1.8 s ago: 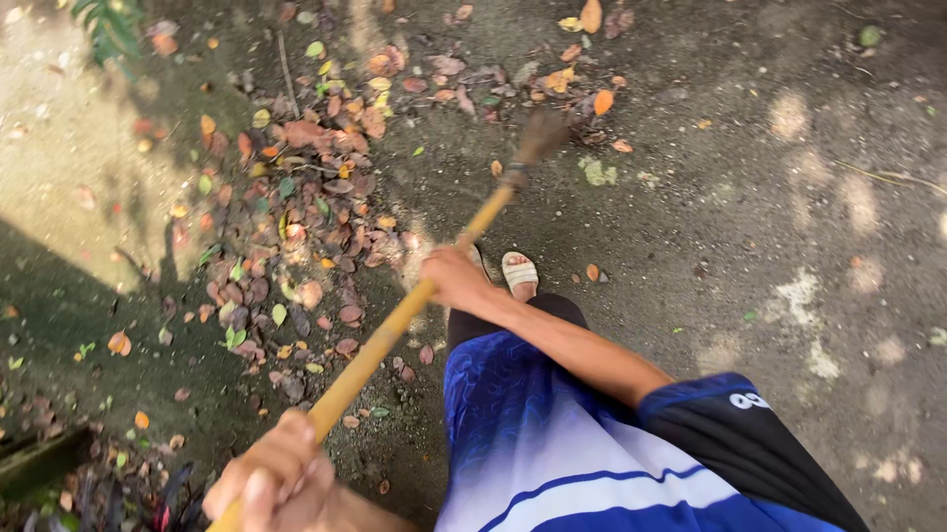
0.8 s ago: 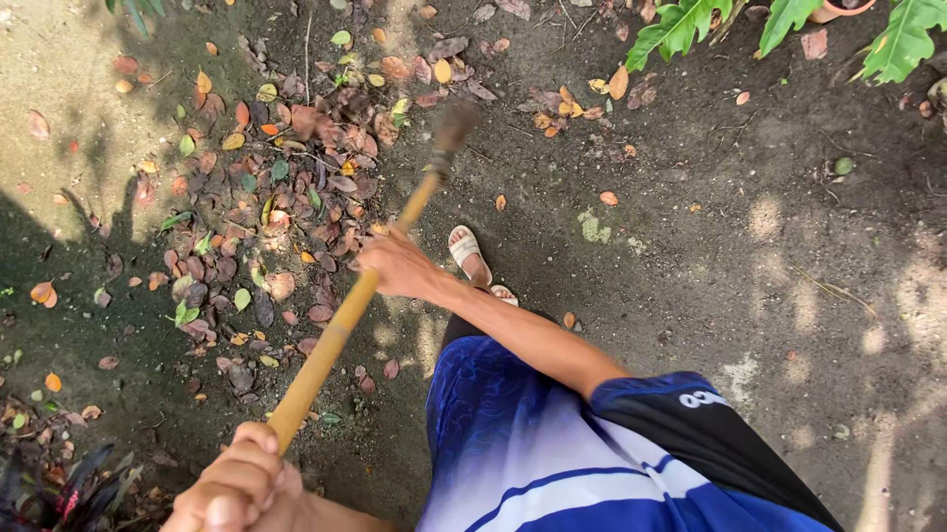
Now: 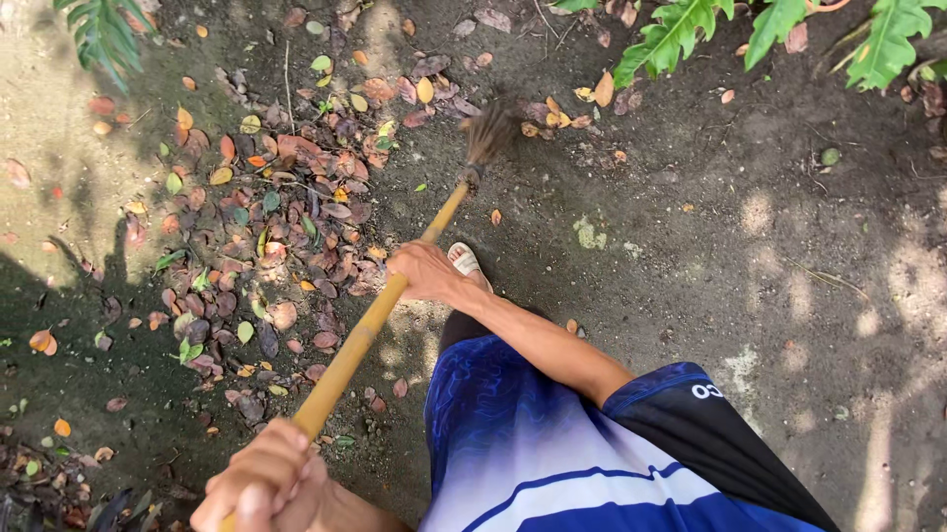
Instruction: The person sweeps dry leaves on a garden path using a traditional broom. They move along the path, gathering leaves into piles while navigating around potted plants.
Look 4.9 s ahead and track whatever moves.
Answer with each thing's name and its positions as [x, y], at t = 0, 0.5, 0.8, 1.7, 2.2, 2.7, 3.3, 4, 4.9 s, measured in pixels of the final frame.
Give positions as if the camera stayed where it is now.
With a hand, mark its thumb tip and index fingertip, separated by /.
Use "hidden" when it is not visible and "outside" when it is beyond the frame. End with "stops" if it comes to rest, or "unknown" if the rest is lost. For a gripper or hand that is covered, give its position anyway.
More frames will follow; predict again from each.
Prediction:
broom with long bamboo handle: [380, 307] [543, 233] [519, 201] [535, 191] [596, 175] [565, 162] [581, 82] [325, 45] outside
left hand: [260, 474]/[266, 493] [532, 216]/[522, 241] [538, 200]/[533, 228] [560, 194]/[566, 220] [586, 162]/[587, 165] [607, 153]/[611, 174] [581, 36]/[584, 53] outside/[304, 31] outside
right hand: [403, 289]/[400, 278] [581, 232]/[586, 229] [507, 171]/[522, 172] [514, 195]/[517, 188] [589, 189]/[596, 184] [538, 162]/[545, 156] [620, 96]/[621, 89] [343, 101]/[333, 94] outside

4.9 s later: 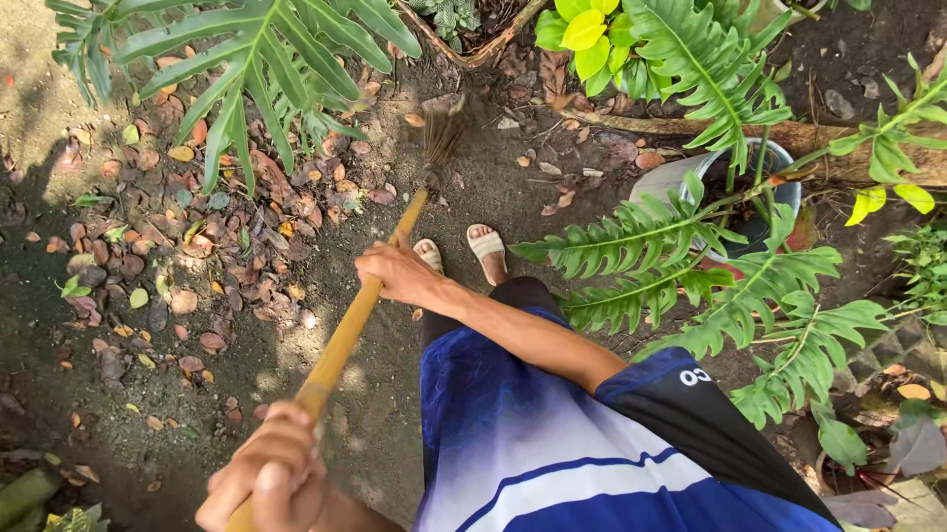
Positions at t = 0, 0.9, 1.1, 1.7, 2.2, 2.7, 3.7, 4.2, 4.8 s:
broom with long bamboo handle: [358, 310] [400, 310] [442, 271] [338, 309] [330, 272] [384, 311] [284, 321] [247, 318] [140, 378]
left hand: [287, 461]/[294, 477] [293, 451]/[314, 468] [383, 295]/[392, 314] [257, 438]/[281, 452] [292, 313]/[314, 333] [269, 366]/[285, 384] [153, 346]/[164, 374] [164, 342]/[170, 341] outside
right hand: [375, 287]/[374, 284] [419, 290]/[415, 284] [483, 242]/[480, 237] [366, 273]/[364, 266] [345, 231]/[346, 229] [436, 291]/[431, 284] [366, 301]/[361, 294] [318, 294]/[315, 290] [234, 336]/[232, 335]

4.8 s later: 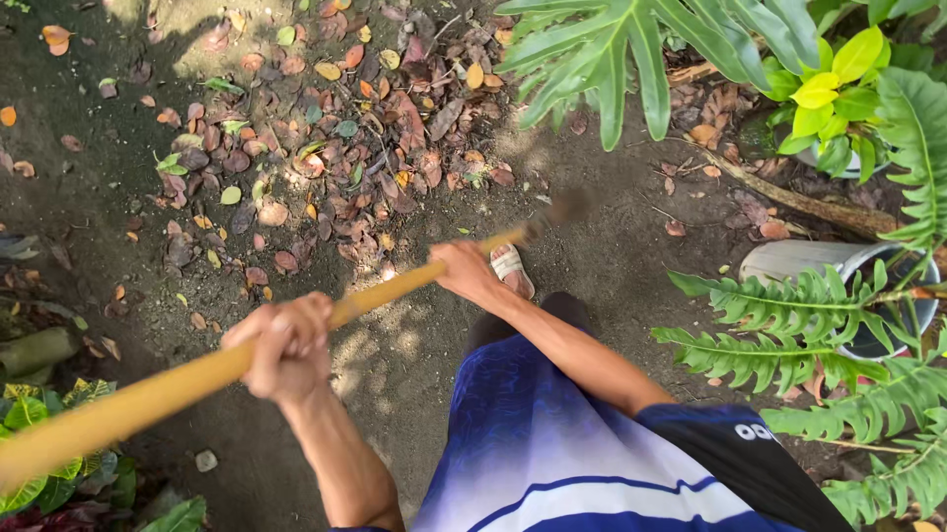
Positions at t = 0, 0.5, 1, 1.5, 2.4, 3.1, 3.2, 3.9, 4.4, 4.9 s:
broom with long bamboo handle: [394, 288] [317, 255] [369, 263] [270, 131] [313, 74] [296, 44] [322, 29] [265, 182] [607, 380] [544, 196]
left hand: [281, 322]/[288, 352] [277, 320]/[288, 337] [253, 307]/[267, 333] [200, 132]/[219, 150] [207, 27]/[222, 41] outside outside [190, 280]/[232, 285] [745, 471]/[775, 449] [591, 228]/[614, 208]
right hand: [437, 272]/[437, 271] [332, 218]/[332, 212] [428, 242]/[423, 237] [300, 122]/[302, 117] [369, 95]/[368, 90] [385, 84]/[383, 82] [412, 73]/[406, 74] [306, 176]/[298, 167] [620, 363]/[609, 366] [531, 178]/[526, 190]

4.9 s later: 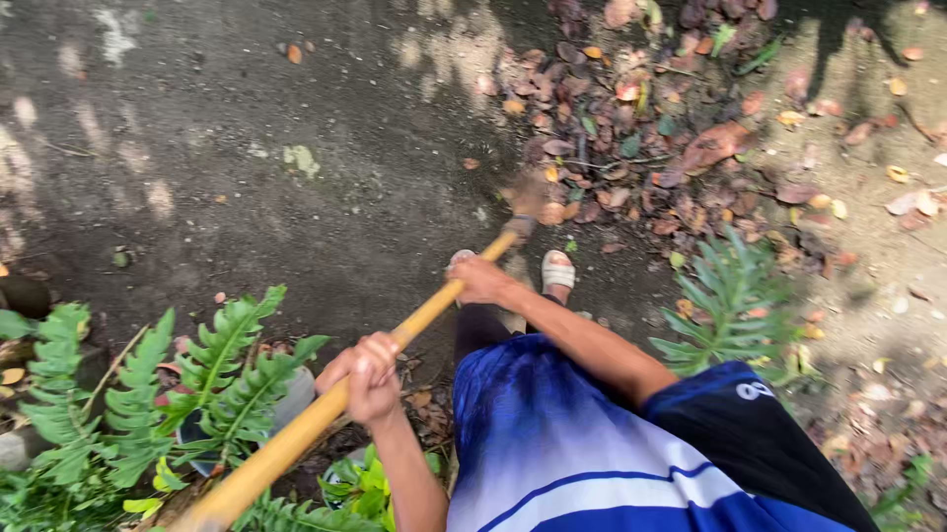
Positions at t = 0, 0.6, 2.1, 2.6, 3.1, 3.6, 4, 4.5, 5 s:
broom with long bamboo handle: [429, 310] [490, 363] [438, 293] [549, 206] [347, 191] [490, 138] [434, 132] [426, 63] outside
left hand: [362, 362]/[368, 382] [380, 509]/[399, 524] [454, 377]/[460, 382] [504, 208]/[496, 225] [309, 245]/[322, 265] [438, 99]/[434, 130] [300, 135]/[316, 169] [428, 11]/[434, 49] outside
right hand: [459, 294]/[453, 284] [501, 342]/[498, 336] [400, 262]/[417, 253] [567, 188]/[585, 199] [338, 187]/[362, 186] [526, 154]/[524, 144] [476, 147]/[471, 138] [419, 95]/[415, 83] [660, 42]/[655, 28]

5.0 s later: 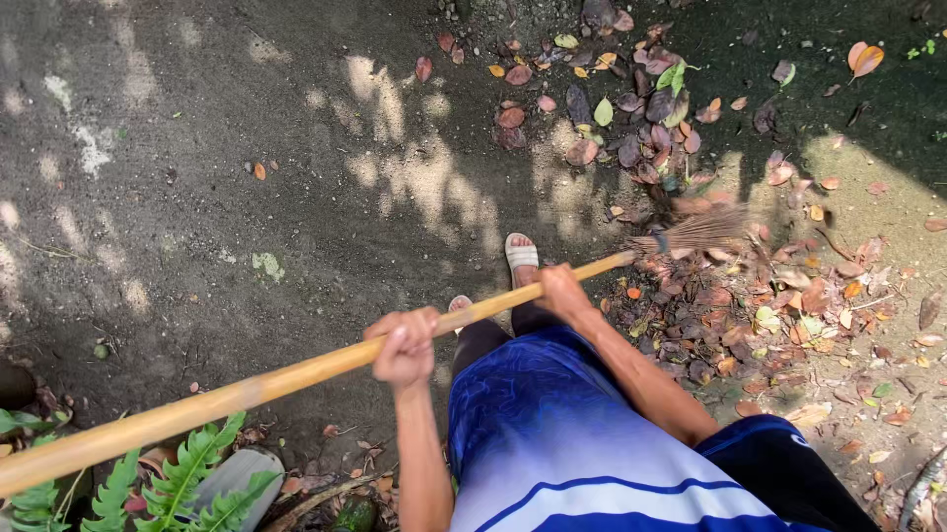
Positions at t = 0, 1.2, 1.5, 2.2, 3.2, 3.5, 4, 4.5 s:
broom with long bamboo handle: [482, 309] [433, 283] [299, 292] [387, 118] outside outside outside outside
left hand: [400, 330]/[398, 350] [335, 312]/[348, 337] [232, 372]/[267, 384] [293, 74]/[300, 102] outside outside outside outside
right hand: [535, 298]/[531, 286] [497, 253]/[488, 246] [311, 249]/[328, 244] [450, 123]/[457, 124] [488, 39]/[491, 30] [572, 25]/[576, 17] outside outside

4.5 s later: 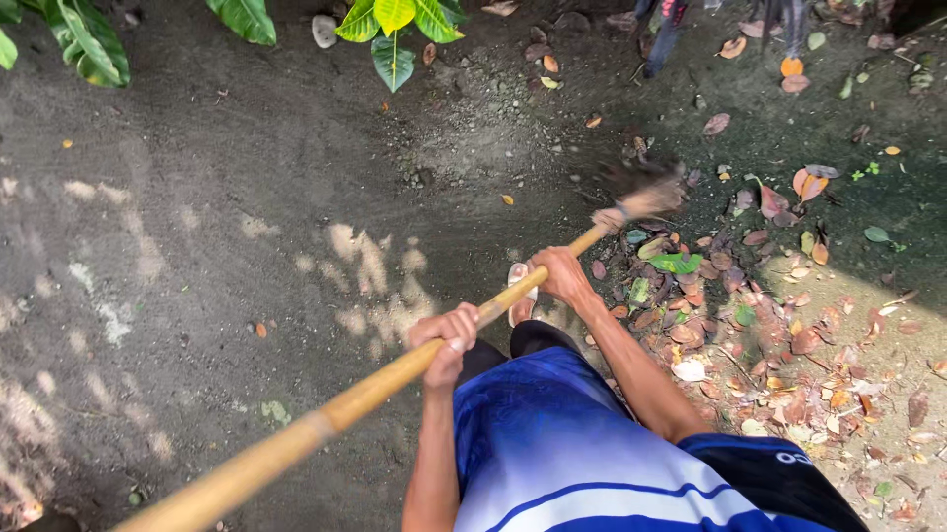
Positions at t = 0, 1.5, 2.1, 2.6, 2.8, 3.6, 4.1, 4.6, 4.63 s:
broom with long bamboo handle: [499, 303] [338, 125] [415, 53] [448, 20] outside outside outside [588, 162] [574, 175]
left hand: [458, 339]/[451, 347] [192, 138]/[211, 158] [371, 18]/[370, 46] outside/[366, 10] outside outside outside [547, 136]/[541, 156] [535, 164]/[529, 182]
right hand: [528, 271]/[535, 271] [383, 151]/[382, 140] [430, 62]/[432, 59] [464, 61]/[469, 53] [408, 17]/[409, 10] [547, 30]/[551, 21] [613, 25]/[616, 24] [609, 182]/[605, 172] [593, 188]/[591, 179]

